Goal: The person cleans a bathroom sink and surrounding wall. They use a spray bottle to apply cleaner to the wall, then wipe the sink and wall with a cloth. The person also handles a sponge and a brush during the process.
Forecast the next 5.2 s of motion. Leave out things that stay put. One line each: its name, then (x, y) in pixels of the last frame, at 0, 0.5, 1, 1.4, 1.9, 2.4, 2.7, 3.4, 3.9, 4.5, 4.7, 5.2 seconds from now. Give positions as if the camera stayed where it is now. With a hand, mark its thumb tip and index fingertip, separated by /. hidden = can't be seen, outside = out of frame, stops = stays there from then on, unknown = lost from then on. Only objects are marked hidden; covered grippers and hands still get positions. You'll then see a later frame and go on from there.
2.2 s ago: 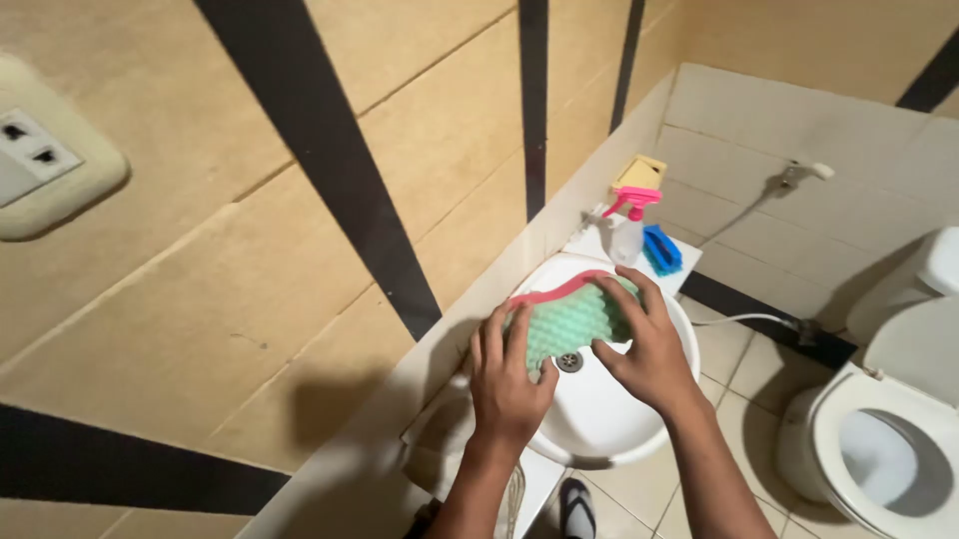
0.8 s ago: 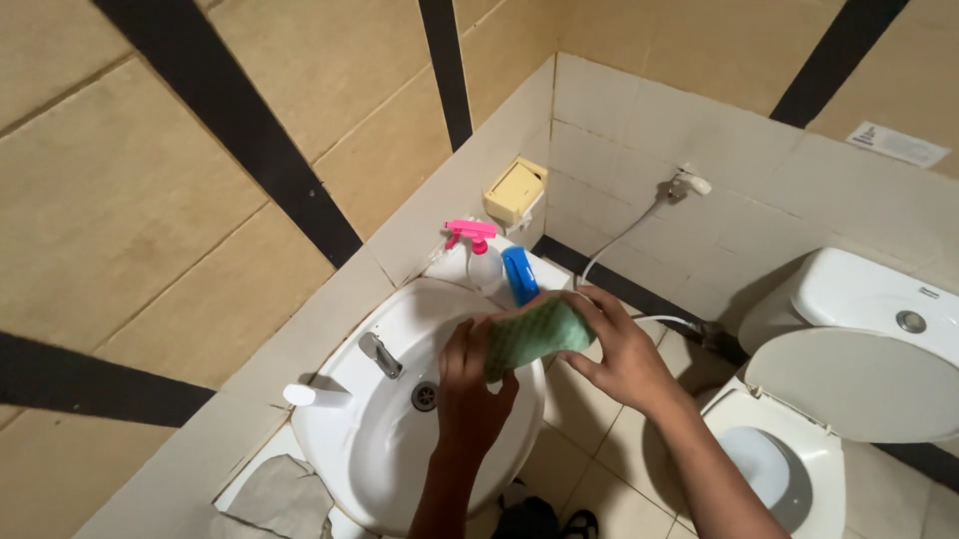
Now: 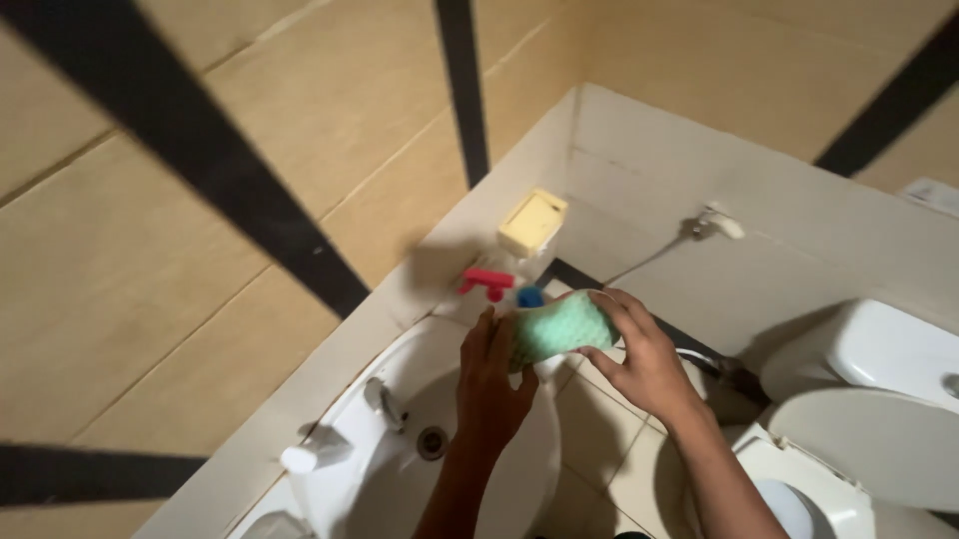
green and pink sponge: (563, 326) (734, 355) (875, 414) (864, 459) (832, 491) (823, 487) (801, 352) (801, 352) (801, 352) (801, 352) (801, 352) hidden
left hand: (528, 367)/(507, 314) (688, 375)/(684, 310) (793, 424)/(809, 361) (781, 465)/(793, 404) (754, 503)/(759, 442) (760, 510)/(764, 450) (748, 512)/(747, 443) (626, 411)/(616, 345) (536, 367)/(509, 314) (429, 352)/(390, 317) (417, 348)/(378, 312) (412, 333)/(370, 299)
right hand: (580, 352)/(594, 293) (766, 390)/(807, 339) (878, 469)/(957, 407) (864, 507)/(930, 465) outside/(890, 503) (827, 534)/(877, 502) (812, 523)/(866, 487) (714, 399)/(749, 360) (629, 327)/(647, 281) (507, 303)/(511, 258) (492, 294)/(494, 252) (461, 288)/(462, 250)

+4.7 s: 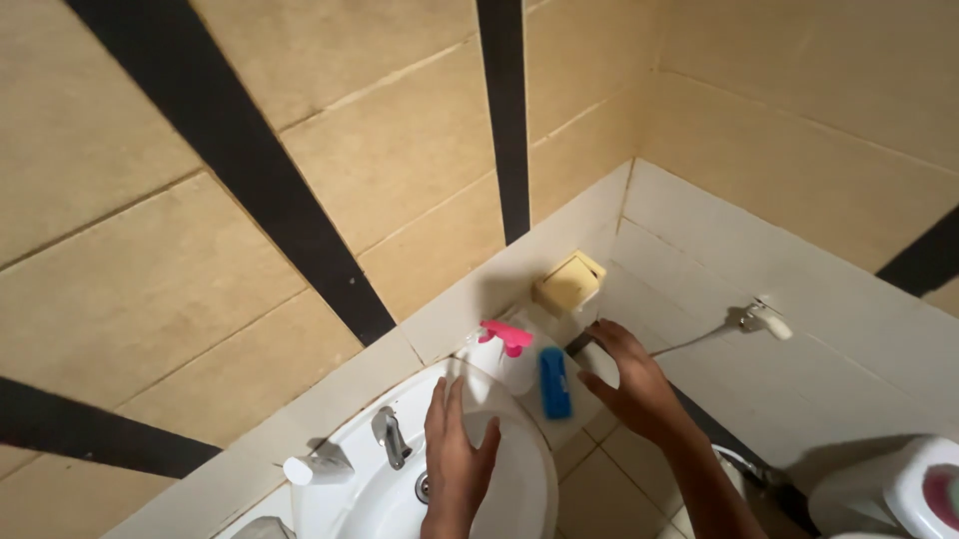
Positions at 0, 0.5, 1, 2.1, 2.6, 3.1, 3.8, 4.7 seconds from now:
clear spray bottle with pink trigger: (512, 359) (512, 359) (497, 345) (483, 342) (485, 333) (509, 341) (514, 339) (503, 347)
left hand: (493, 424)/(457, 376) (487, 402)/(448, 357) (494, 379)/(448, 352) (507, 358)/(455, 331) (505, 343)/(470, 310) (524, 363)/(502, 328) (529, 352)/(517, 328) (518, 360)/(506, 331)
right hand: (583, 377)/(592, 330) (543, 358)/(549, 317) (495, 336)/(493, 326) (486, 292)/(480, 285) (482, 298)/(463, 268) (486, 275)/(464, 273) (493, 261)/(474, 263) (479, 266)/(462, 274)

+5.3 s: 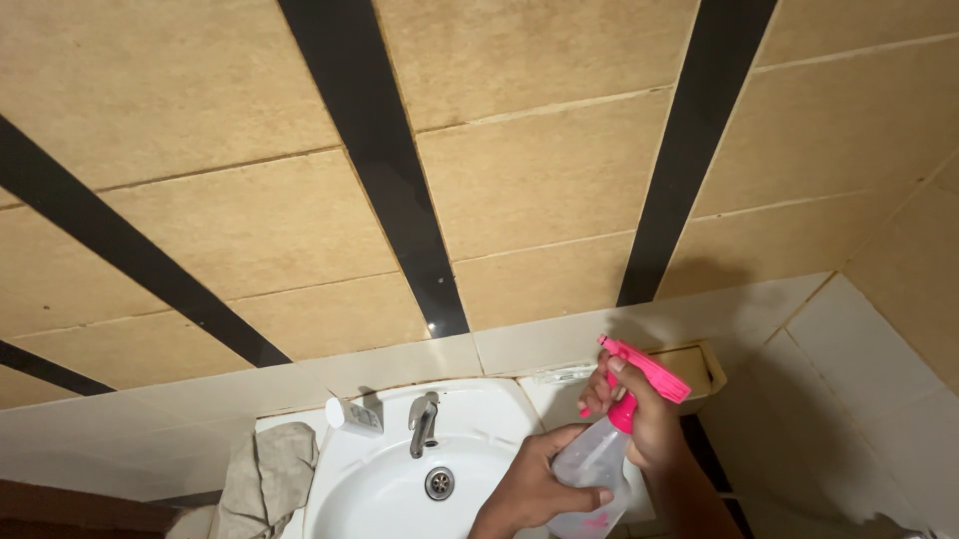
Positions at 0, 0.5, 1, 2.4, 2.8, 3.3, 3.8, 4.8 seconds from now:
clear spray bottle with pink trigger: (599, 449) (603, 449) (601, 448) (601, 453) (600, 450) (576, 418) (587, 426) (571, 408)
left hand: (605, 498)/(608, 444) (611, 497)/(613, 445) (606, 496)/(612, 447) (608, 499)/(612, 450) (611, 494)/(613, 444) (594, 448)/(580, 396) (603, 445)/(582, 402) (571, 430)/(542, 391)
right hand: (615, 361)/(604, 369) (618, 358)/(606, 367) (607, 373)/(596, 341) (594, 378)/(597, 365) (591, 376)/(591, 344) (565, 390)/(561, 362) (580, 407)/(577, 382) (574, 407)/(586, 362)

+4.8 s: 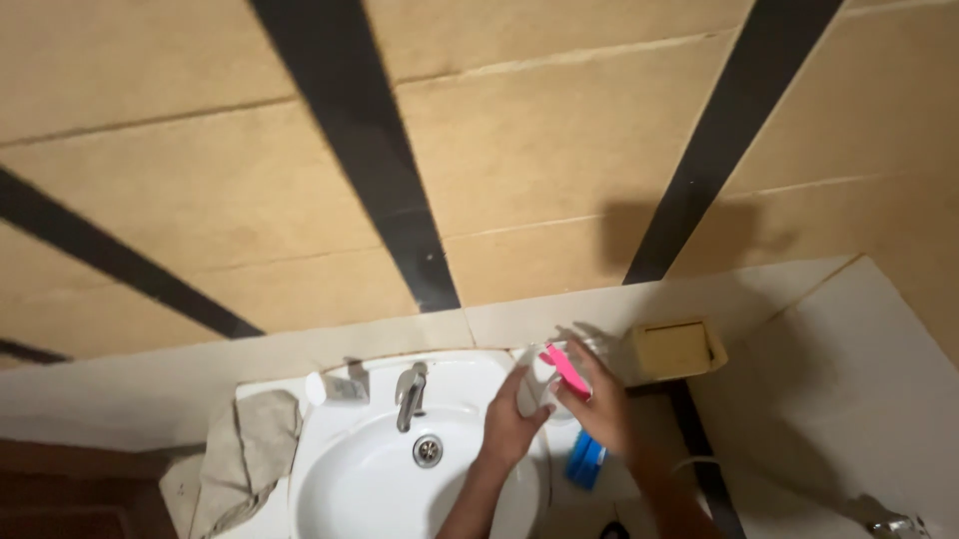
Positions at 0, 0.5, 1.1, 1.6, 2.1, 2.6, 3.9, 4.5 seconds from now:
left hand: (551, 409)/(525, 367) (457, 427)/(423, 387) (408, 461)/(378, 421) (451, 442)/(432, 397) (448, 455)/(436, 405) (439, 461)/(418, 414) outside outside
right hand: (556, 386)/(572, 340) (494, 400)/(496, 350) (472, 420)/(475, 372) (551, 419)/(571, 375) (558, 451)/(581, 411) (549, 438)/(566, 392) outside/(311, 494) outside/(175, 510)

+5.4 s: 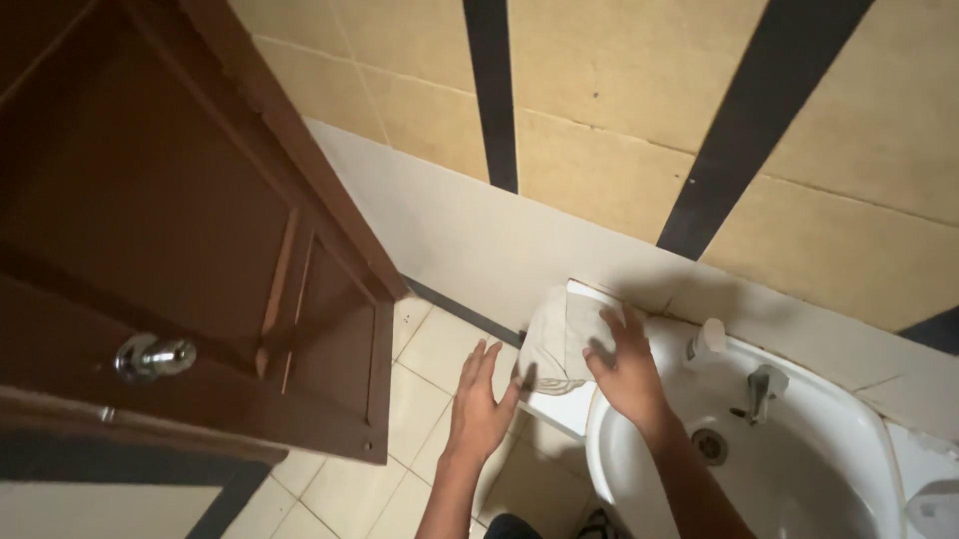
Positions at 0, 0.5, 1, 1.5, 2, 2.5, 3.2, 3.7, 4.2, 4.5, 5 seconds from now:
beige cloth: (562, 340) (562, 340) (562, 340) (562, 340) (562, 340) (563, 354) (578, 367) (580, 365) (585, 370) (583, 368) (569, 381)
left hand: (515, 381)/(496, 343) (510, 333)/(499, 294) (492, 311)/(497, 276) (494, 351)/(508, 317) (519, 362)/(534, 342) (530, 367)/(539, 341) (561, 365)/(567, 348) (573, 350)/(580, 334) (564, 374)/(581, 345) (557, 378)/(572, 353) (533, 394)/(550, 367)
right hand: (588, 351)/(604, 312) (556, 292)/(579, 257) (578, 331)/(615, 292) (562, 401)/(600, 364) (529, 399)/(556, 360) (564, 393)/(571, 385) (606, 415)/(613, 398) (596, 410)/(600, 389) (552, 387)/(602, 354) (553, 397)/(593, 359) (544, 418)/(572, 372)

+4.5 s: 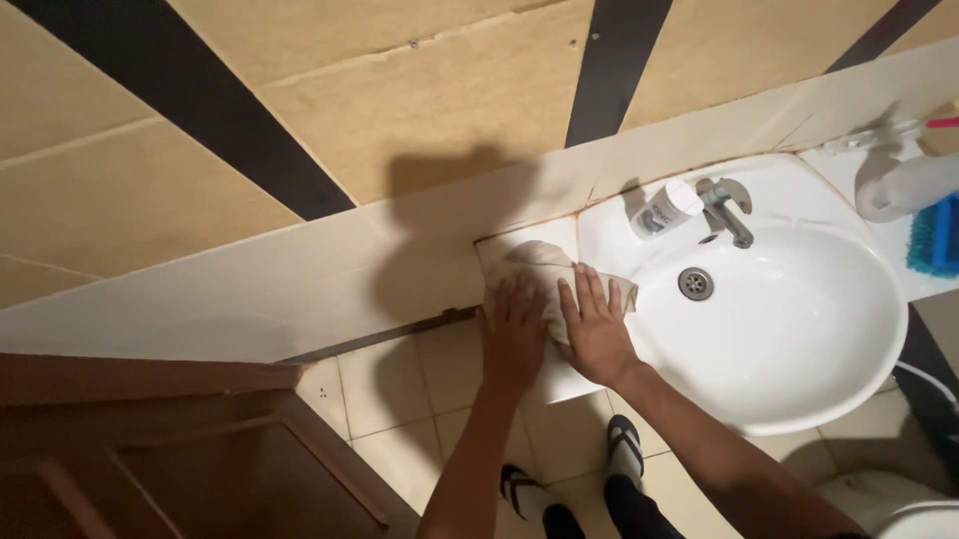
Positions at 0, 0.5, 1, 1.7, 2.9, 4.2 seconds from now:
beige cloth: (550, 289) (549, 314) (558, 341) (552, 308) (541, 255) (550, 303)
left hand: (545, 325)/(541, 290) (540, 362)/(535, 324) (561, 395)/(540, 339) (561, 357)/(534, 295) (547, 299)/(518, 244) (562, 342)/(529, 299)
right hand: (557, 345)/(565, 280) (568, 373)/(559, 311) (564, 403)/(568, 322) (555, 355)/(559, 286) (546, 298)/(554, 222) (562, 354)/(563, 279)

